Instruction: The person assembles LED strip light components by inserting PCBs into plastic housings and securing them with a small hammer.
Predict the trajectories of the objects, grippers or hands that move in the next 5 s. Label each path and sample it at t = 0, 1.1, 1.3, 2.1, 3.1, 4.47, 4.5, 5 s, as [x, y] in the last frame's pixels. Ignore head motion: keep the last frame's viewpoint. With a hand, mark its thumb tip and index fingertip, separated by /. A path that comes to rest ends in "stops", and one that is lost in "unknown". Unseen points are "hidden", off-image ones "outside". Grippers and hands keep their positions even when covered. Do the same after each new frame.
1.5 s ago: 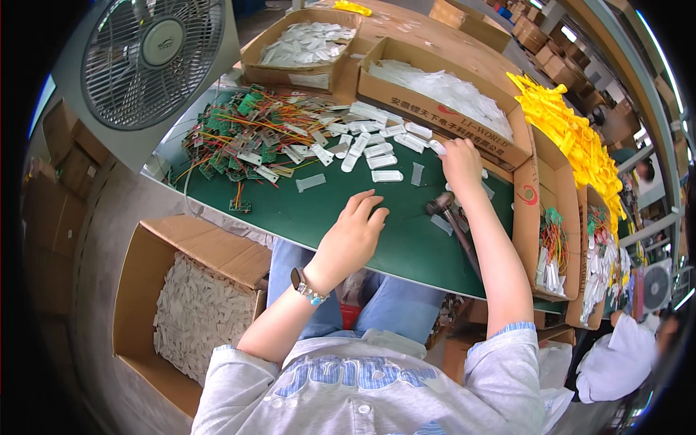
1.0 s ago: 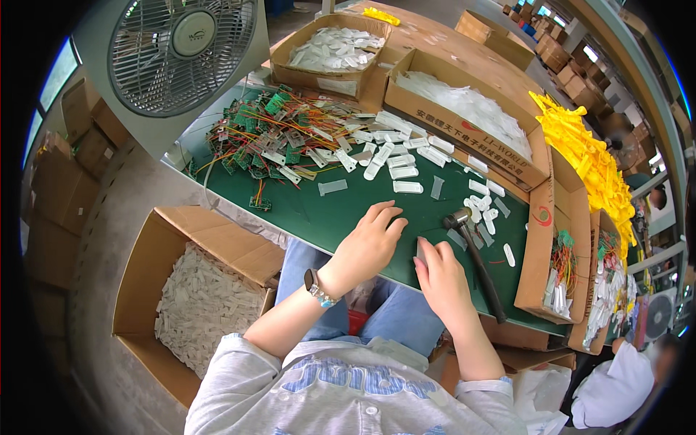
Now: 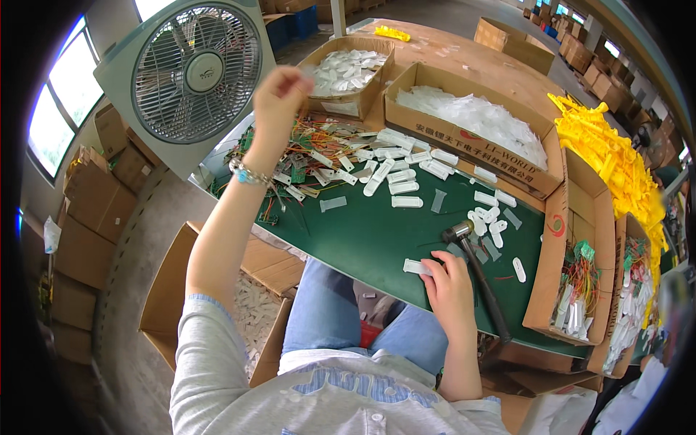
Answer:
wired LED circuit board assembly: [301, 85] [341, 239] [338, 240] [338, 239] [341, 245] [350, 242] stops
left hand: [306, 81]/[305, 84] [413, 270]/[416, 262] [411, 269]/[413, 263] [395, 265]/[398, 262] [391, 285]/[398, 275] [396, 279]/[413, 261] [396, 279]/[413, 261] [402, 278]/[414, 263]
right hand: [422, 277]/[425, 262] [428, 279]/[430, 255] [426, 281]/[426, 260] [428, 284]/[420, 269] [428, 290]/[419, 269] [422, 288]/[416, 272] [422, 288]/[415, 272] [444, 276]/[451, 266]

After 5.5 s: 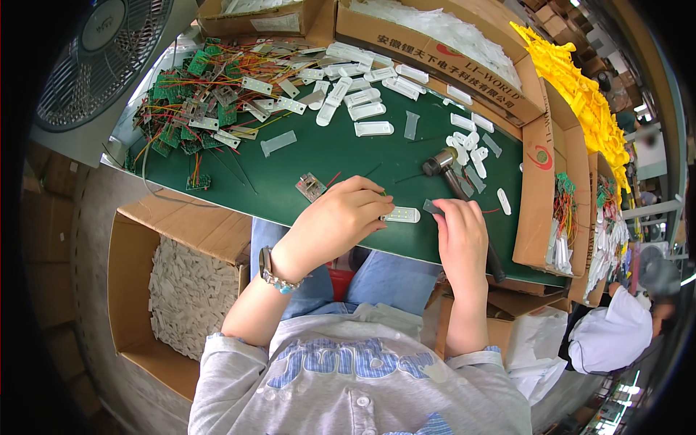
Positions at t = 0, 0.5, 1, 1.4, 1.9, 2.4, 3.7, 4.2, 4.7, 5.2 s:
clear plastic cover: [433, 208] [433, 218] [428, 211] [402, 215] [399, 216] [398, 216] [393, 217] [405, 218] stops
small black-handled hammer: [467, 202] [467, 202] [467, 202] [467, 202] [467, 202] [467, 202] [467, 202] [467, 207] [482, 203] [505, 244]
right hand: [438, 217]/[439, 204] [444, 234]/[440, 222] [435, 224]/[433, 209] [411, 229]/[408, 212] [411, 229]/[408, 215] [410, 229]/[407, 215] [407, 231]/[397, 215] [460, 234]/[473, 215] [485, 228]/[498, 222] [486, 282]/[495, 258]

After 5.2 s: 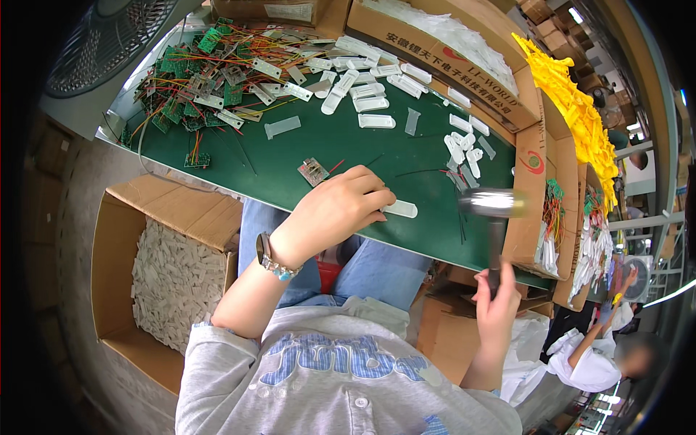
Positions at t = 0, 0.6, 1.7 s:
small black-handled hammer: [496, 241] [437, 234] [467, 210]
right hand: [475, 279]/[484, 255] [464, 270]/[472, 245] [470, 246]/[481, 228]

